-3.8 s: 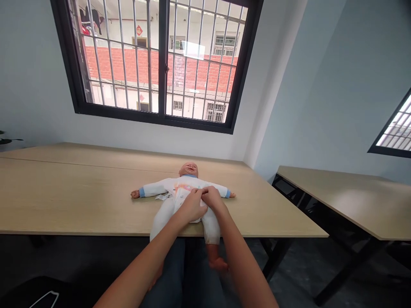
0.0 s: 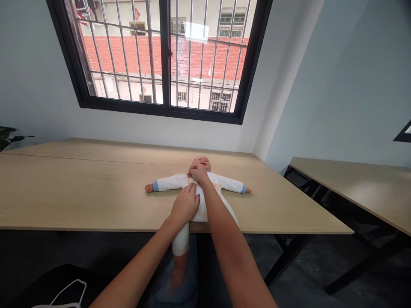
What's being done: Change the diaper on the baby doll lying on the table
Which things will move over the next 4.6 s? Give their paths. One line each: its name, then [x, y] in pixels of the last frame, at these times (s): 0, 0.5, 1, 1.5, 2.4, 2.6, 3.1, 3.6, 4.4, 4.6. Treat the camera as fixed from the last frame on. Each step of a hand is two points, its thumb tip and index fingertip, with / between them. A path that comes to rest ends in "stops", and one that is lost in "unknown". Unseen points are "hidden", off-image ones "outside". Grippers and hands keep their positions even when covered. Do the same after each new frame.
left hand: [199, 194]/[199, 185] [197, 195]/[201, 192] [191, 204]/[193, 191] [196, 199]/[191, 187] [195, 190]/[192, 184] [194, 200]/[189, 190] [199, 203]/[195, 189] [193, 213]/[192, 195] [187, 212]/[193, 198] [196, 212]/[194, 191]
right hand: [191, 169]/[190, 172] [218, 192]/[215, 193] [225, 208]/[226, 204] [225, 201]/[227, 196] [221, 198]/[221, 190] [223, 202]/[224, 198] [213, 202]/[216, 198] [214, 201]/[219, 200] [222, 210]/[218, 203] [214, 208]/[215, 198]

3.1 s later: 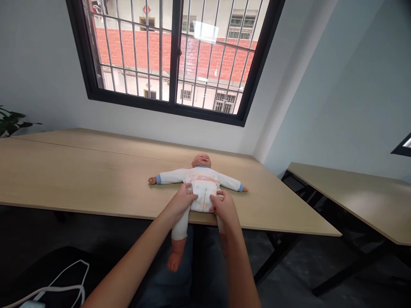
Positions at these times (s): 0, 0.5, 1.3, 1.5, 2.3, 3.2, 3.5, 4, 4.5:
left hand: [199, 196]/[196, 183] [193, 205]/[193, 189] [188, 204]/[194, 191] [196, 204]/[195, 185] [199, 194]/[197, 183] [188, 191]/[189, 185] stops
right hand: [212, 196]/[215, 194] [214, 196]/[218, 195] [220, 204]/[217, 198] [213, 202]/[214, 193] [214, 196]/[215, 198] [213, 198]/[211, 201] [210, 200]/[212, 202] [207, 198]/[210, 203] [208, 197]/[212, 202]

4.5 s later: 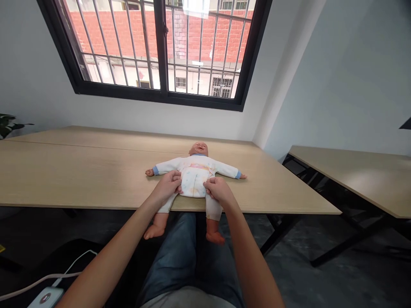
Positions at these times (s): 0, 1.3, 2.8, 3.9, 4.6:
left hand: [185, 180]/[185, 177] [177, 171]/[180, 170] [199, 182]/[199, 175] [196, 184]/[198, 176] [196, 182]/[189, 170]
right hand: [204, 185]/[209, 190] [218, 176]/[217, 178] [218, 174]/[219, 179] [219, 171]/[220, 175] [228, 174]/[226, 178]

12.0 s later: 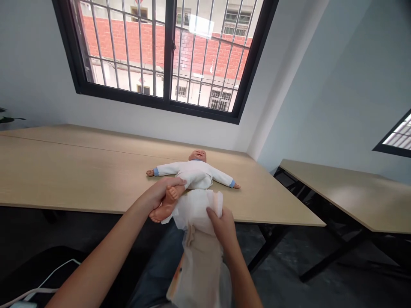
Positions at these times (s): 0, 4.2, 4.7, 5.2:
white diaper with orange print: [200, 240] hidden hidden [204, 205]

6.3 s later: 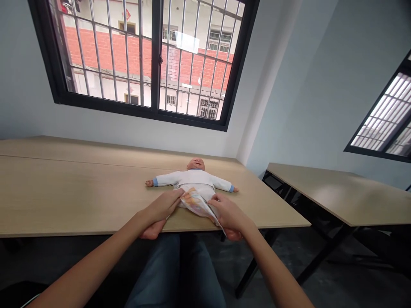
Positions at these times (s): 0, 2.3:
left hand: [184, 197]/[186, 200] [176, 186]/[174, 187]

